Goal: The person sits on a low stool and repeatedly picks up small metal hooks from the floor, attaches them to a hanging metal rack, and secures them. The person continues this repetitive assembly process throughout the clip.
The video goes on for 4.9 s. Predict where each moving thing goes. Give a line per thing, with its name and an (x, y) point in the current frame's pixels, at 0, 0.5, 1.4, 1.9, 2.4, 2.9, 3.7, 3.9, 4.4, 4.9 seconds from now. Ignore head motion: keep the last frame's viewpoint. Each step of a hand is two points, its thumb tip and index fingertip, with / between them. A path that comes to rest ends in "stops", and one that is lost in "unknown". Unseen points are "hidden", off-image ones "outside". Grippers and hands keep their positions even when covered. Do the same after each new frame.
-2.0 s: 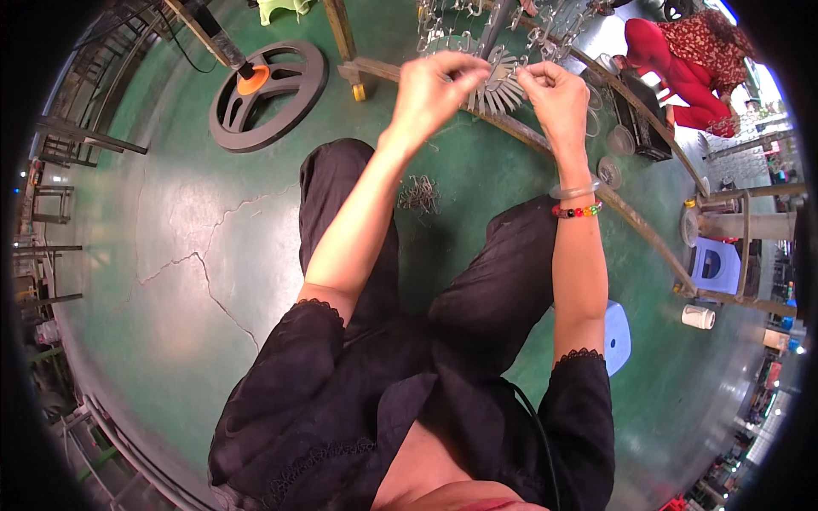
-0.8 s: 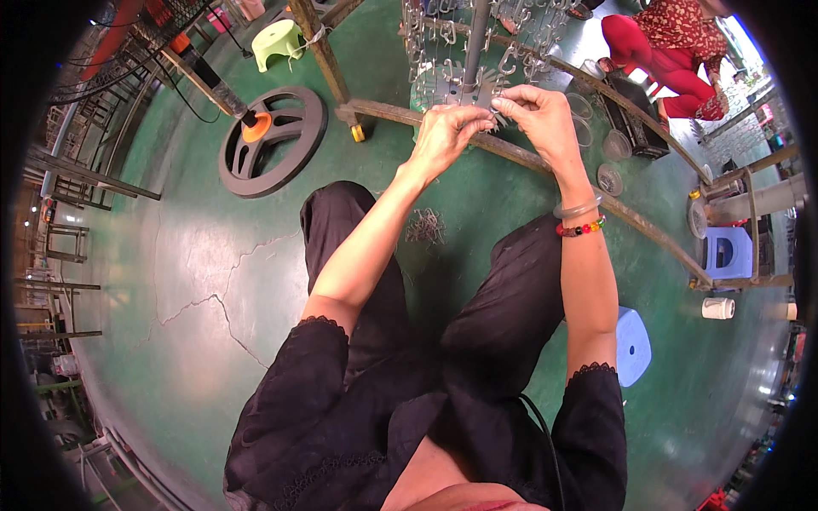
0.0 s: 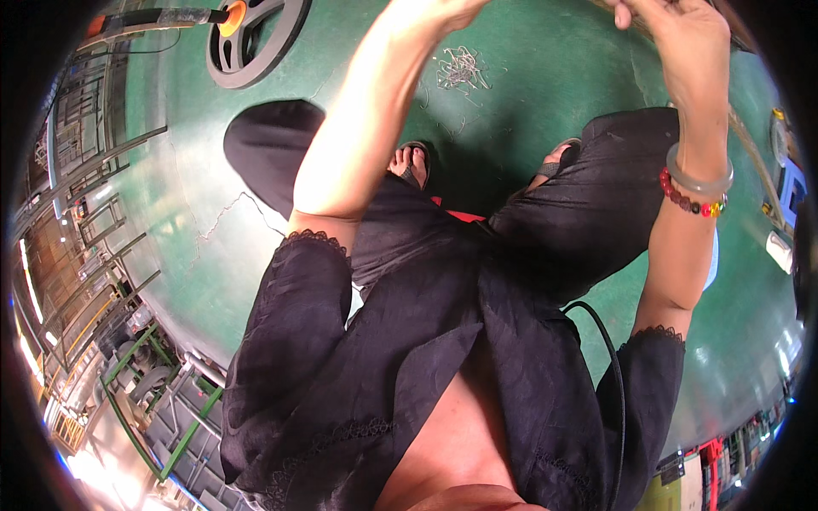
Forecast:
silver carabiner-shaped hook: hidden (621, 44) outside outside outside outside hidden hidden hidden hidden
left hand: outside (471, 163)/(469, 156) (417, 94)/(412, 89) outside outside outside outside outside outside outside
right hand: outside (639, 48)/(628, 22) outside outside outside unknown

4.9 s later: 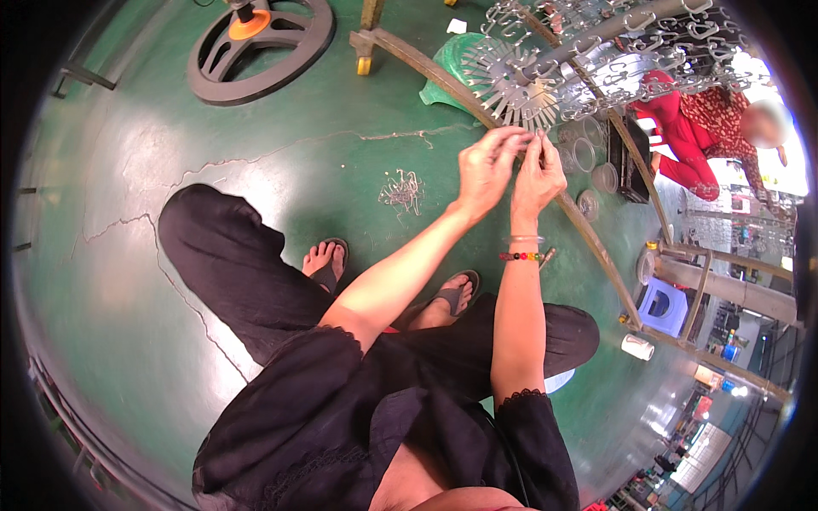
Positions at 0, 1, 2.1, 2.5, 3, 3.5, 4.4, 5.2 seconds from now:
silver carabiner-shaped hook: (533, 133) (561, 128) (567, 138) (551, 134) (548, 146) (542, 155) hidden hidden
thin wire hook: hidden hidden hidden (460, 176) (535, 147) (531, 158) (525, 120) (525, 125)
left hand: (517, 139)/(522, 129) (395, 168)/(399, 166) (412, 219)/(412, 210) (451, 179)/(454, 177) (533, 147)/(533, 146) (527, 163)/(531, 159) (513, 116)/(516, 118) (514, 119)/(518, 121)
right hand: (536, 141)/(539, 132) (550, 134)/(553, 126) (550, 141)/(552, 138) (548, 140)/(548, 134) (547, 154)/(546, 151) (542, 159)/(541, 157) (538, 122)/(542, 124) (536, 122)/(541, 123)

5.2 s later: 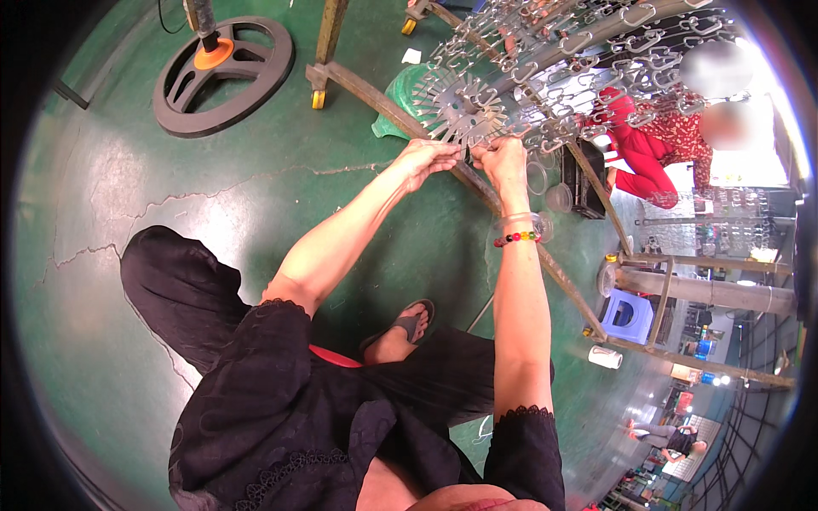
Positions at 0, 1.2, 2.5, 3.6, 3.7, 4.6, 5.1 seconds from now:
hanging metal rack with spoked disc: (463, 109) (471, 112) (468, 114) (523, 152) stops
silver carabiner-shaped hook: hidden hidden hidden hidden hidden (510, 183) (504, 226)
left hand: (454, 147)/(459, 148) (445, 147)/(448, 147) (435, 129)/(430, 113) (494, 170)/(490, 153) (509, 169)/(508, 152) (493, 182)/(503, 178) (499, 198)/(503, 192)
right hand: (476, 148)/(482, 149) (472, 151)/(472, 147) (477, 135)/(494, 123) (491, 169)/(493, 164) (488, 170)/(491, 162) (521, 185)/(519, 177) (503, 210)/(503, 188)

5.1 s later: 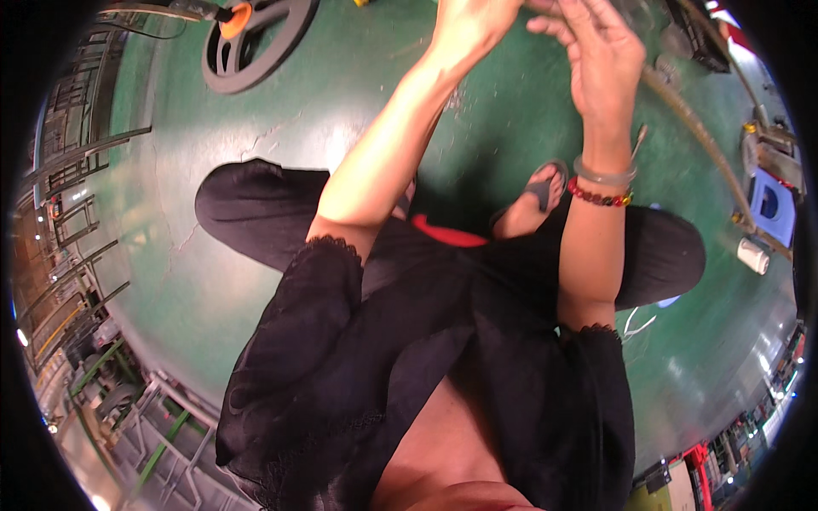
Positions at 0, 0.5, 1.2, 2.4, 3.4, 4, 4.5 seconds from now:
silver carabiner-shaped hook: (602, 33) (618, 82) (596, 85) (545, 82) (562, 19) hidden hidden
thin wire hook: hidden hidden hidden (457, 73) outside outside outside
left hand: outside (478, 134)/(477, 138) (467, 92)/(468, 91) (451, 79)/(449, 74) outside outside outside
right hand: outside (621, 85)/(620, 68) (606, 88)/(610, 77) (554, 84)/(557, 69) (631, 21)/outside outside outside

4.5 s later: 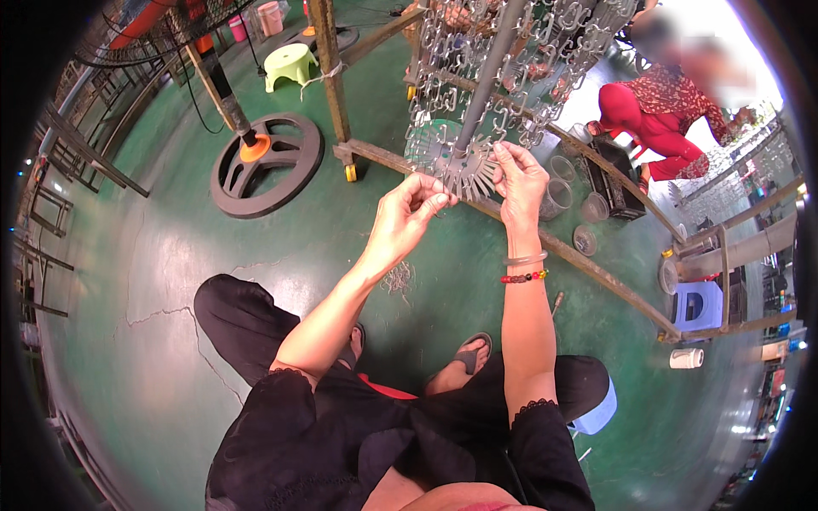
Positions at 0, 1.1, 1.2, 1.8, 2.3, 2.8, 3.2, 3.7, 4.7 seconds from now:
silver carabiner-shaped hook: hidden hidden hidden hidden hidden hidden (483, 214) (495, 189) (506, 170)
left hand: (444, 198)/(442, 193) (485, 193)/(482, 182) (492, 191)/(488, 181) (494, 189)/(493, 186) (500, 193)/(499, 186) (484, 208)/(488, 200) (481, 200)/(479, 193) (443, 248)/(445, 241) (437, 258)/(439, 255)
right hand: (499, 147)/(499, 143) (506, 178)/(508, 172) (504, 177)/(523, 172) (508, 197)/(516, 180) (497, 211)/(488, 206) (493, 209)/(486, 205) (495, 204)/(495, 197) (502, 194)/(501, 192) (502, 176)/(504, 175)

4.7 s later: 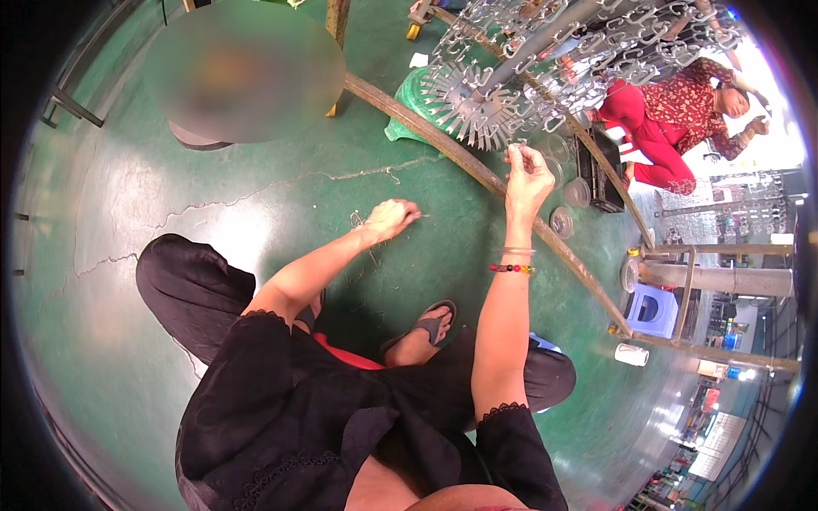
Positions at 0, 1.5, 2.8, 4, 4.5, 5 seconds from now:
thin wire hook: (423, 215) (474, 148) hidden hidden hidden hidden
left hand: (413, 216)/(416, 212) (461, 156)/(464, 145) (520, 129)/(516, 115) (564, 169)/(564, 162) (539, 217)/(536, 210) (399, 256)/(399, 252)
right hand: (513, 148)/(514, 148) (504, 146)/(507, 144) (493, 148)/(498, 148) (594, 160)/(582, 153) (525, 223)/(526, 220) (520, 230)/(522, 226)

